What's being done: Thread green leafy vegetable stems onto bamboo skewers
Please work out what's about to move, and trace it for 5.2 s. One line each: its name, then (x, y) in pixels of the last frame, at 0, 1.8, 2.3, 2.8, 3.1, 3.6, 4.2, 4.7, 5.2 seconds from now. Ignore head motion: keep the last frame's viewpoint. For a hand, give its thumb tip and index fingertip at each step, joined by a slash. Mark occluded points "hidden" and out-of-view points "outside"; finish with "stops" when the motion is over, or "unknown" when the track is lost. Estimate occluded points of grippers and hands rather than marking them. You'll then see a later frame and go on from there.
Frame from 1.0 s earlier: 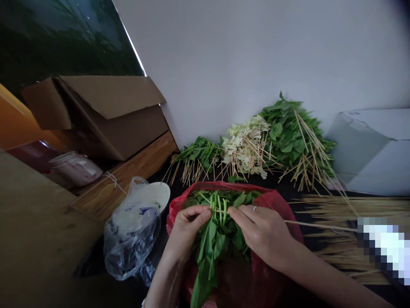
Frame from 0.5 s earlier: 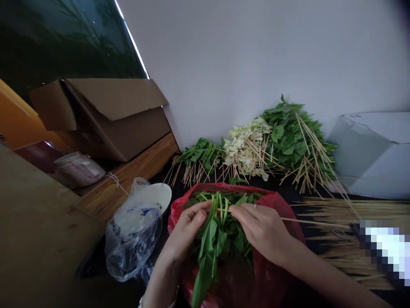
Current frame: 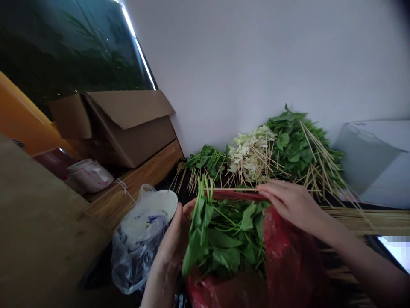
bamboo skewer loaded with greens: (205, 210) (303, 135) stops
bamboo skewer: hidden hidden hidden (282, 196) (276, 214) (281, 219) (277, 214) (283, 212) (275, 217)
thick leafy green stem: hidden hidden hidden hidden hidden (207, 219) (211, 210) (177, 243) (207, 246)
right hand: (264, 191)/(256, 191) (292, 178)/(288, 183) (289, 208)/(289, 201) (274, 195)/(256, 187) (270, 217)/(253, 215) (274, 220)/(266, 230) (269, 216)/(255, 219) (271, 214)/(261, 221) (260, 215)/(242, 212)

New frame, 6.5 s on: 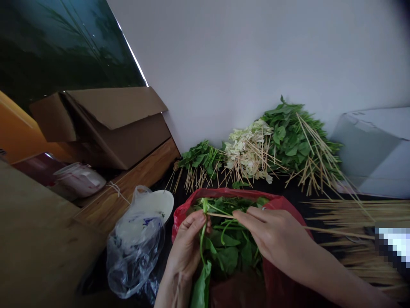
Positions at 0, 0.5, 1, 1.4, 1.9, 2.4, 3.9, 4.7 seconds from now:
bamboo skewer: (279, 224) (276, 205) (279, 206) (277, 207) (277, 202) (269, 224) (293, 184) (293, 186)
thick leafy green stem: (203, 252) (220, 227) (224, 224) (221, 215) (217, 217) (213, 237) (245, 188) (244, 191)
green stem with long broad leaf: hidden hidden hidden hidden hidden hidden (216, 210) (199, 212)
left hand: (209, 218)/(207, 216) (196, 208)/(208, 207) (225, 231)/(228, 228) (213, 225)/(219, 240) (193, 210)/(197, 209) (194, 215)/(197, 202) (205, 215)/(207, 211) (189, 208)/(187, 201)
right hand: (257, 223)/(232, 221) (257, 199)/(241, 195) (256, 198)/(242, 194) (253, 200)/(240, 195) (263, 200)/(247, 191) (249, 223)/(228, 220) (273, 180)/(261, 178) (271, 184)/(261, 183)

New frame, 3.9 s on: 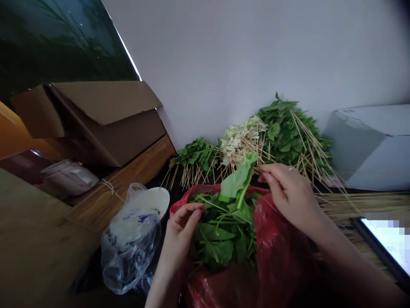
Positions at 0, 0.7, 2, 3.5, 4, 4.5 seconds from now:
bamboo skewer: (285, 178) (285, 180) (261, 213) (272, 188) (287, 175) (262, 193)
thick leafy green stem: (240, 183) (238, 186) (213, 227) (231, 200) (249, 183) (228, 217)
green stem with long broad leaf: (211, 205) (195, 207) (194, 251) (213, 229) (232, 218) (220, 252)
slender leafy green stem: hidden hidden hidden hidden (212, 213) (206, 223)
left hand: (201, 210)/(203, 206) (184, 204)/(183, 197) (190, 210)/(188, 209) (194, 208)/(196, 201) (210, 208)/(215, 203) (200, 211)/(194, 206)
right hand: (266, 175)/(255, 173) (264, 179)/(255, 178) (242, 213)/(224, 212) (255, 189)/(243, 188) (270, 173)/(260, 173) (249, 198)/(237, 201)

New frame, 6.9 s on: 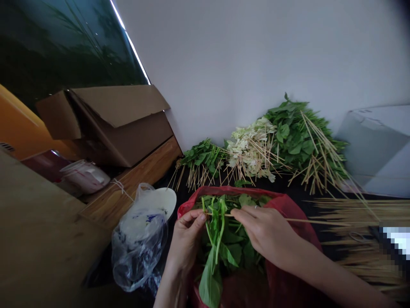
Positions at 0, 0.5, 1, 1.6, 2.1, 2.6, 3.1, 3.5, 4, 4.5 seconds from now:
bamboo skewer: (275, 219) (298, 183) (298, 183) (278, 196) (272, 210) (271, 211) (275, 213) (274, 214) (310, 173) (315, 171)
thick leafy green stem: (221, 230) (253, 181) (250, 181) (238, 206) (227, 224) (227, 224) (224, 226) (223, 226) (261, 174) (264, 169)
green stem with long broad leaf: (211, 269) (231, 203) (228, 204) (222, 233) (218, 259) (217, 259) (216, 261) (217, 263) (239, 202) (240, 195)
slender leafy green stem: (208, 230) (239, 176) (237, 180) (223, 201) (213, 223) (213, 223) (215, 224) (215, 225) (250, 170) (252, 166)
green stem with stout stalk: hidden hidden (219, 220) (214, 213) (205, 228) (204, 228) (210, 224) (209, 226) (244, 170) (246, 165)
left hand: (206, 215)/(204, 214) (225, 224)/(229, 226) (213, 219)/(217, 214) (202, 213)/(200, 211) (200, 210)/(201, 204) (202, 211)/(203, 204) (206, 213)/(208, 209) (208, 214)/(209, 210) (236, 225)/(242, 224) unknown
right hand: (251, 221)/(231, 218) (280, 181)/(266, 175) (279, 180)/(266, 175) (265, 195)/(249, 193) (252, 211)/(236, 213) (253, 212)/(236, 212) (250, 215)/(233, 214) (244, 212)/(230, 213) (289, 171)/(276, 167) (293, 169)/(280, 164)

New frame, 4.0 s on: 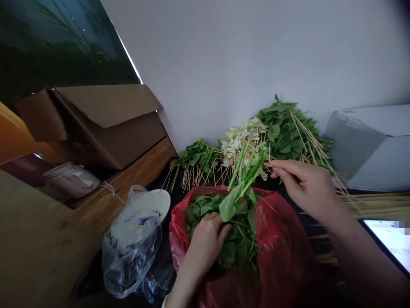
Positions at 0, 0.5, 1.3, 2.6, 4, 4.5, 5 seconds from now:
green stem with long broad leaf: (232, 201) (232, 195) (230, 198) (226, 209) (227, 199) stops
green stem with small leaves: hidden hidden hidden hidden (208, 212) (207, 209) (196, 205)

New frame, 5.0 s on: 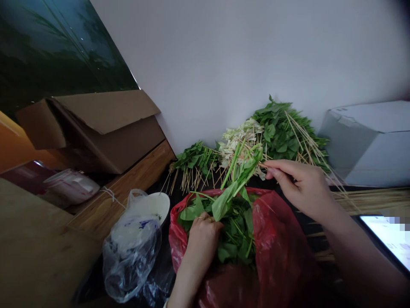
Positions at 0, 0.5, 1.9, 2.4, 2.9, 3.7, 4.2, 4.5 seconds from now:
bamboo skewer: (291, 171) (294, 169) (265, 204) (265, 205) (266, 207) (266, 207) (264, 199) (269, 191)
thick leafy green stem: (247, 172) (250, 170) (226, 221) (225, 221) (224, 223) (223, 221) (231, 212) (247, 215)
green stem with long broad leaf: (224, 200) (226, 201) (216, 257) (216, 257) (216, 258) (217, 258) (223, 247) (254, 251)
slender leafy green stem: (235, 169) (238, 167) (213, 219) (213, 219) (212, 221) (212, 219) (219, 212) (238, 215)
green stem with stout stalk: (230, 167) (233, 165) (209, 221) (209, 221) (207, 221) (208, 219) (215, 215) (235, 217)
thin green stem: hidden (217, 222) (203, 202) stops
left hand: (220, 229)/(229, 235) (219, 220)/(225, 222) (199, 210)/(198, 206) (200, 209)/(198, 204) (201, 210)/(200, 205) (206, 208)/(205, 201) (200, 204)/(203, 200) (191, 204)/(194, 202)
right hand: (272, 171)/(262, 168) (276, 169)/(265, 165) (245, 205)/(233, 212) (243, 206)/(233, 213) (242, 208)/(231, 214) (242, 207)/(230, 211) (247, 200)/(237, 203) (254, 193)/(248, 198)

